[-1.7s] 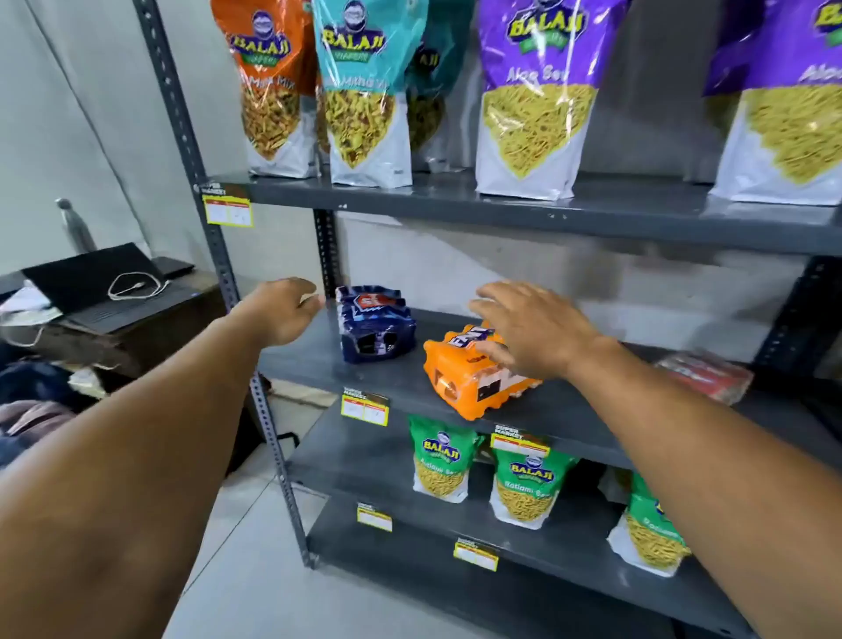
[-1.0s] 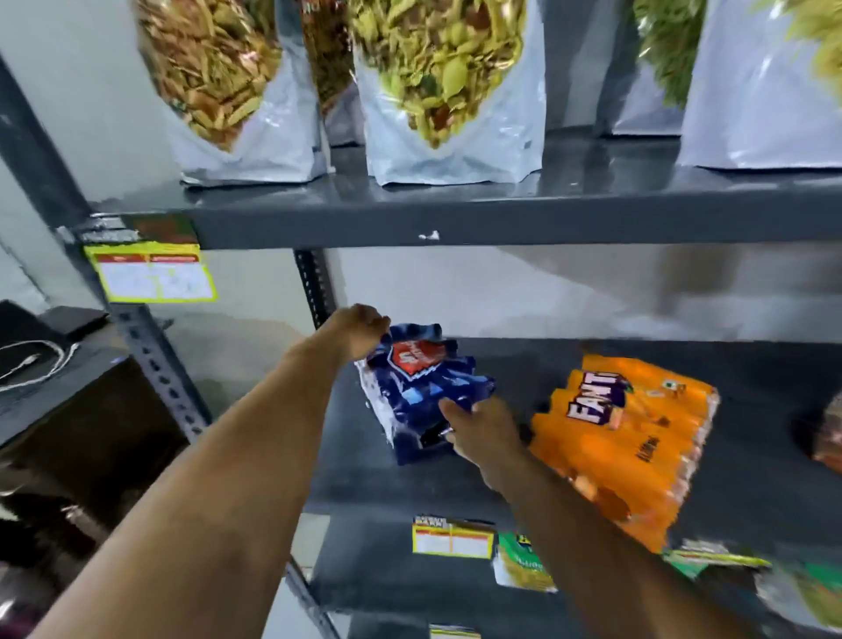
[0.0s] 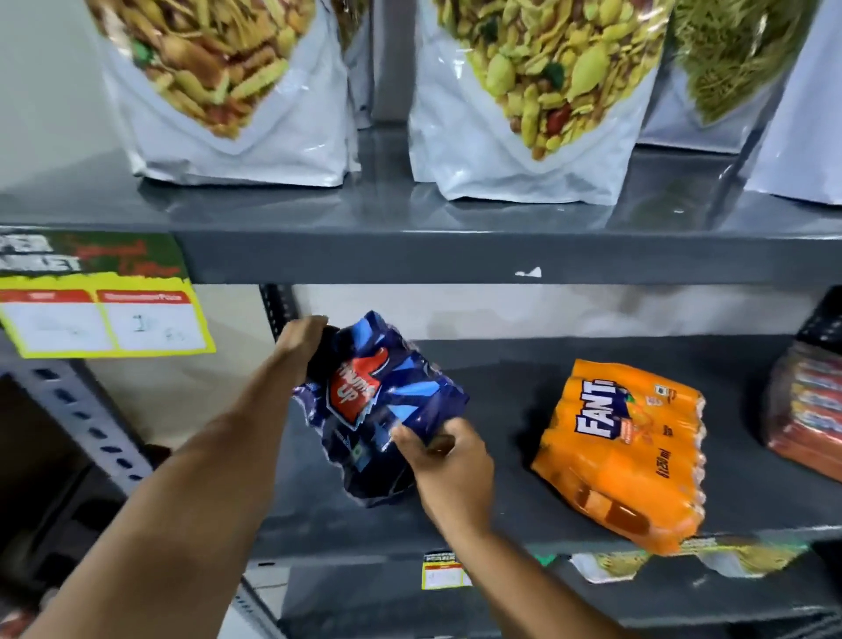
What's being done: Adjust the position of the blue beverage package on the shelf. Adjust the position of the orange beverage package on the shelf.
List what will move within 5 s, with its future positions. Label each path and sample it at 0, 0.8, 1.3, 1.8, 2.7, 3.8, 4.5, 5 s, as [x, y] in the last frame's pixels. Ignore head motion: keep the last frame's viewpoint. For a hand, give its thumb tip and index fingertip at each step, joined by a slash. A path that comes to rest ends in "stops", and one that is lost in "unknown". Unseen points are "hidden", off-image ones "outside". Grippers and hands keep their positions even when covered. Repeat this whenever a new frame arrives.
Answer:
blue Thums Up bottle pack: [379, 402] [336, 418] [340, 432] [336, 443] [348, 459] [323, 460] stops
orange Fanta bottle pack: [624, 451] [624, 451] [624, 451] [624, 451] [624, 451] [615, 445] [687, 443] [689, 441]
left hand: [328, 326]/[331, 336] [271, 374]/[282, 382] [231, 460]/[256, 459] [226, 481]/[265, 468] [252, 407]/[285, 423] [627, 452]/[601, 447] [739, 500]/[654, 472] [718, 514]/[647, 478]
right hand: [395, 429]/[431, 453] [325, 518]/[369, 482] [424, 467]/[412, 443] [430, 478]/[413, 473] [464, 448]/[463, 402] [595, 365]/[607, 372] [721, 355]/[682, 381] [763, 374]/[684, 381]

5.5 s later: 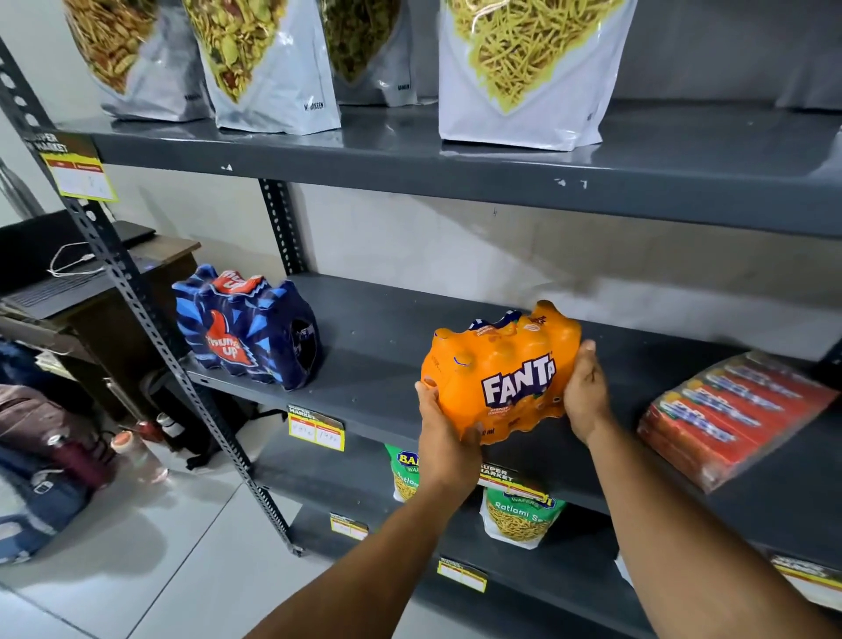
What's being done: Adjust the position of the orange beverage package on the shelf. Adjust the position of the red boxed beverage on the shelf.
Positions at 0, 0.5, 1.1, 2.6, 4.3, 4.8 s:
orange Fanta bottle pack: [501, 375] [482, 367] [474, 383] stops
left hand: [480, 422]/[425, 377] [432, 391]/[415, 354] [419, 405]/[409, 368] [416, 365]/[396, 338] [688, 421]/[696, 419] [698, 428]/[686, 432]
right hand: [589, 337]/[554, 345] [564, 371]/[551, 370] [558, 394]/[547, 391] [556, 386]/[554, 388] [769, 363]/[768, 382] [766, 360]/[773, 378]

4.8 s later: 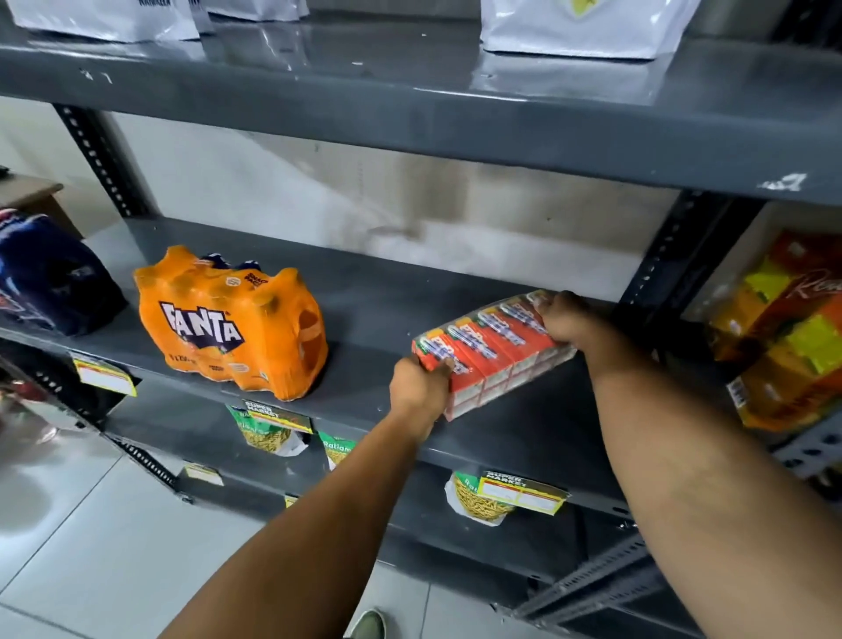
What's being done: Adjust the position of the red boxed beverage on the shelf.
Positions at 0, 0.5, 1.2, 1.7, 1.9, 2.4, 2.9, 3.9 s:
red juice carton multipack: [493, 352] [504, 357] [539, 381] [546, 387] [543, 388] [543, 391] [540, 400] [538, 412]
left hand: [447, 361]/[445, 366] [476, 385]/[433, 346] [495, 448]/[475, 420] [462, 415]/[452, 394] [446, 400]/[443, 375] [450, 356]/[466, 362] [456, 359]/[465, 373] [447, 366]/[452, 376]
right hand: [538, 297]/[552, 315] [571, 306]/[574, 311] [617, 362]/[608, 354] [642, 402]/[634, 397] [629, 432]/[637, 427] [663, 384]/[639, 373] [653, 396]/[641, 386] [653, 409]/[633, 397]

